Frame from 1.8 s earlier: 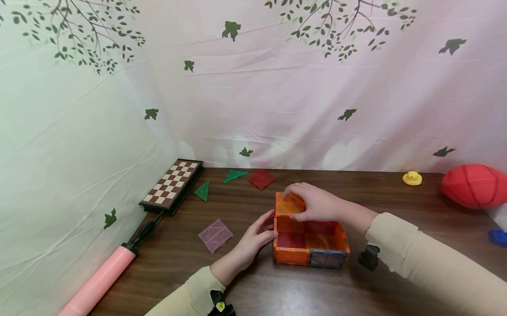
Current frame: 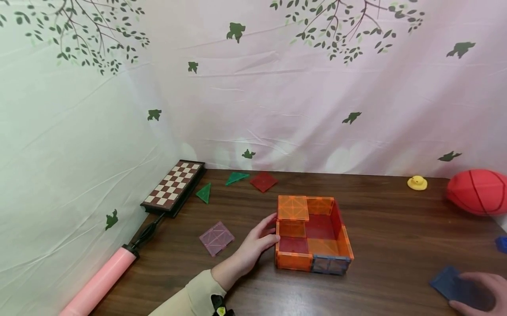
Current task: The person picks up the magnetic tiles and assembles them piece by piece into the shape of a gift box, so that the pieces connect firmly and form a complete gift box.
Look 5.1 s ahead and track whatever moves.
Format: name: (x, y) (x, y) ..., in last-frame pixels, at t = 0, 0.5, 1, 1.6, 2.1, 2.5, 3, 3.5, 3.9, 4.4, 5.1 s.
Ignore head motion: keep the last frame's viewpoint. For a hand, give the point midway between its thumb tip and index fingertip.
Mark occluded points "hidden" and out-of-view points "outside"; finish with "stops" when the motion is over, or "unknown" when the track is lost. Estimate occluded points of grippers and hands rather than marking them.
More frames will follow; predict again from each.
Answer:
blue square magnetic tile: (455, 287) (439, 266) (361, 214) (324, 210) stops
purple square magnetic tile: (216, 238) (216, 238) (216, 238) (216, 238) (216, 238) (220, 237) (223, 236) (267, 225) (296, 238) stops
right hand: (464, 293) (442, 270) (363, 219) (326, 214) (327, 207) (334, 202) stops

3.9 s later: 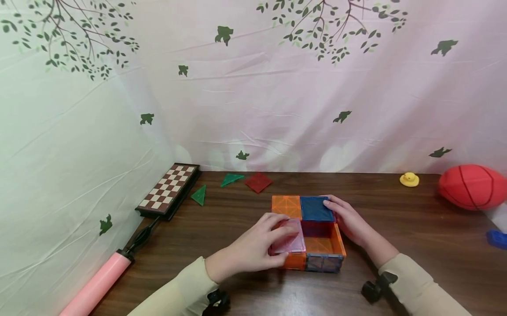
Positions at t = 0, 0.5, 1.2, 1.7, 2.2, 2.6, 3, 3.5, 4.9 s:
red square magnetic tile: (257, 182) (257, 182) (257, 182) (261, 181) (261, 180) (276, 175) (307, 202) (327, 234) (323, 237)
left hand: (298, 245) (300, 246) (281, 209) (265, 185) (265, 182) (282, 178) (313, 207) (334, 242) (281, 201)
right hand: (327, 202) (327, 202) (328, 202) (328, 203) (329, 202) (328, 202) (328, 202) (331, 200) (343, 234)

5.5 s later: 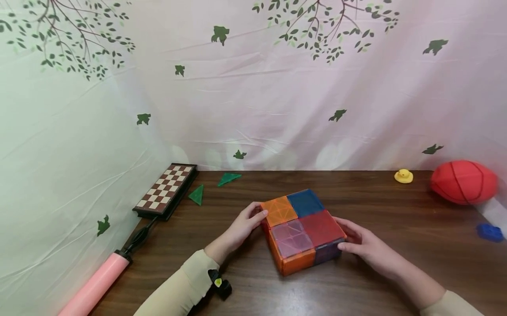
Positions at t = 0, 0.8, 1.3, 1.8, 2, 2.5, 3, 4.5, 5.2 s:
orange square magnetic tile: (279, 211) (284, 229) (285, 229) (288, 232) stops
blue square magnetic tile: (306, 203) (290, 204) stops
purple square magnetic tile: (292, 238) (320, 238) (319, 237) (323, 234) stops
red square magnetic tile: (322, 227) (320, 210) (319, 209) stops
green triangular magnetic tile: (196, 194) (196, 194) (196, 194) (196, 194) (196, 194) (200, 189) (210, 203) (281, 207) (288, 212)
left hand: (272, 211) (268, 224) (277, 221) (265, 214) (237, 198) (201, 195) (209, 207) (281, 207) (290, 209)
right hand: (339, 232) (347, 208) (339, 221) (338, 218) (338, 218) (338, 219) (339, 218) (333, 199) (332, 200)

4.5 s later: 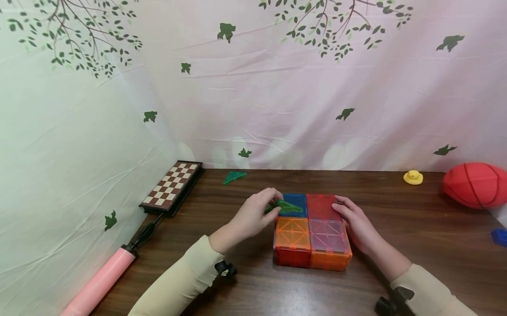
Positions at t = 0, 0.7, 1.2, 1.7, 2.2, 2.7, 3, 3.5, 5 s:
green triangular magnetic tile: (286, 207) (294, 211) (306, 215) stops
teal-green triangular magnetic tile: (233, 176) (233, 176) (233, 176) (240, 175) (243, 182) (245, 185) (249, 184) (273, 179) (328, 207)
left hand: (285, 207) (294, 209) (258, 175) (239, 180) (241, 183) (241, 184) (246, 183) (271, 178) (324, 205)

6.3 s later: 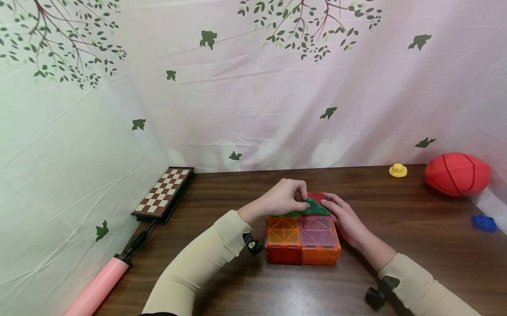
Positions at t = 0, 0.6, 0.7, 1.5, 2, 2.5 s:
left hand: (312, 206) (314, 207) (314, 207) (315, 208) (293, 187) unknown

